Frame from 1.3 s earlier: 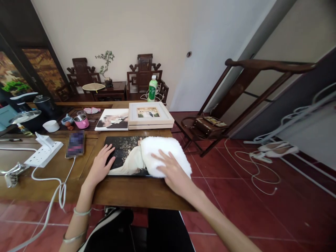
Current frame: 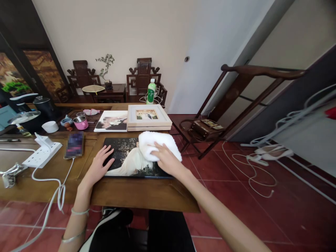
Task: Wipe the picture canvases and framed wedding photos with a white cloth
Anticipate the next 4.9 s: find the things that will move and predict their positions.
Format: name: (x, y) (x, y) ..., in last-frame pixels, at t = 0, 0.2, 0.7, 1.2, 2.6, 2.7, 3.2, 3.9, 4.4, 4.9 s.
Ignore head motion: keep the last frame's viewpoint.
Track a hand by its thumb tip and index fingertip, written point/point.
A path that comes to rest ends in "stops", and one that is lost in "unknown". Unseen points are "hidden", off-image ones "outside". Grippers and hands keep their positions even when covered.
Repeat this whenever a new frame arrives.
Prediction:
white fluffy cloth: (159, 146) (156, 137) (162, 164) (157, 141) (159, 151) (156, 141) (163, 173) (156, 146) (160, 162) (160, 151)
right hand: (164, 161)/(149, 157) (158, 150)/(145, 145) (172, 187)/(154, 185) (161, 157)/(147, 153) (167, 169)/(152, 167) (161, 156)/(148, 152) (171, 195)/(158, 196) (162, 162)/(147, 159) (168, 183)/(153, 181) (166, 170)/(151, 167)

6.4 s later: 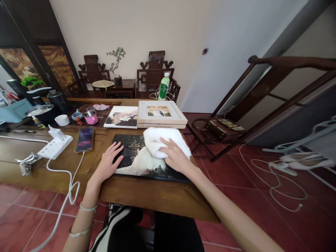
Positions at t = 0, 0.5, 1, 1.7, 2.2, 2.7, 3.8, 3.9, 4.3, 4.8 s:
white fluffy cloth: (165, 142) (164, 176) (162, 138) (156, 150) (153, 167) (154, 137) (151, 154) (150, 163) (171, 140) (150, 163)
right hand: (170, 158)/(156, 155) (171, 202)/(154, 199) (154, 151)/(148, 146) (151, 166)/(144, 161) (147, 192)/(138, 186) (145, 145)/(141, 142) (144, 171)/(136, 165) (147, 182)/(136, 176) (163, 147)/(159, 145) (149, 184)/(138, 176)

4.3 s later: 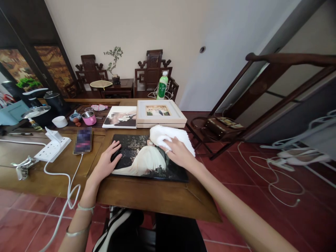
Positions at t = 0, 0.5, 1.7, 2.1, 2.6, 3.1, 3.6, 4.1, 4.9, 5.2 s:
white fluffy cloth: (171, 139) (151, 164) (152, 138) (159, 168) (149, 147) (171, 167) (127, 136) (169, 135) (171, 149) (166, 134)
left hand: (122, 154)/(123, 145) (120, 153)/(123, 146) (117, 152)/(121, 144) (118, 153)/(122, 144) (116, 150)/(119, 141) (121, 153)/(122, 144) stops
right hand: (163, 147)/(159, 145) (150, 186)/(138, 178) (141, 150)/(137, 145) (157, 191)/(145, 184) (137, 161)/(133, 155) (167, 187)/(157, 182) (117, 137)/(115, 136) (160, 137)/(156, 135) (166, 160)/(163, 158) (161, 139)/(158, 137)

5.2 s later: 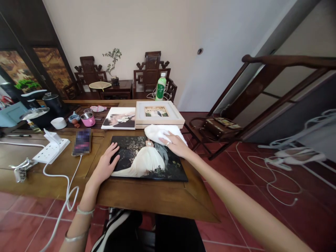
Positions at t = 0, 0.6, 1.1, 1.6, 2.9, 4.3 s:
white fluffy cloth: (165, 135) (171, 169) (166, 142) (171, 171) (156, 137) (152, 164)
right hand: (160, 140)/(157, 137) (169, 187)/(167, 188) (159, 152)/(155, 152) (169, 191)/(168, 194) (146, 145)/(143, 143) (152, 188)/(140, 181)

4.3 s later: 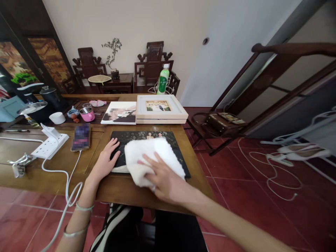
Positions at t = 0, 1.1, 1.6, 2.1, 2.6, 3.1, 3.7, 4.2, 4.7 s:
white fluffy cloth: (153, 160) (149, 172) (148, 132) (148, 177) (144, 138) (144, 162) (151, 150) (173, 140) (172, 143)
right hand: (153, 184)/(140, 177) (147, 199)/(134, 190) (140, 142)/(135, 138) (147, 205)/(132, 193) (131, 147)/(127, 142) (148, 186)/(135, 184) (149, 170)/(139, 166) (167, 150)/(163, 151) (167, 157)/(165, 158)

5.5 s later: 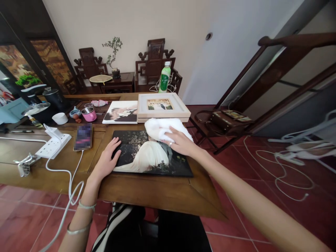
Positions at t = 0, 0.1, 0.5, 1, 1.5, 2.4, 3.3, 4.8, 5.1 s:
white fluffy cloth: (167, 130) (167, 129) (172, 164) (163, 137) (164, 141) (161, 145) (159, 136) (150, 169) (150, 146)
right hand: (163, 141)/(159, 141) (161, 138)/(157, 138) (174, 189)/(166, 191) (159, 151)/(153, 150) (159, 154)/(154, 153) (158, 161)/(152, 159) (156, 149)/(150, 148) (154, 195)/(140, 192) (150, 164)/(141, 160)

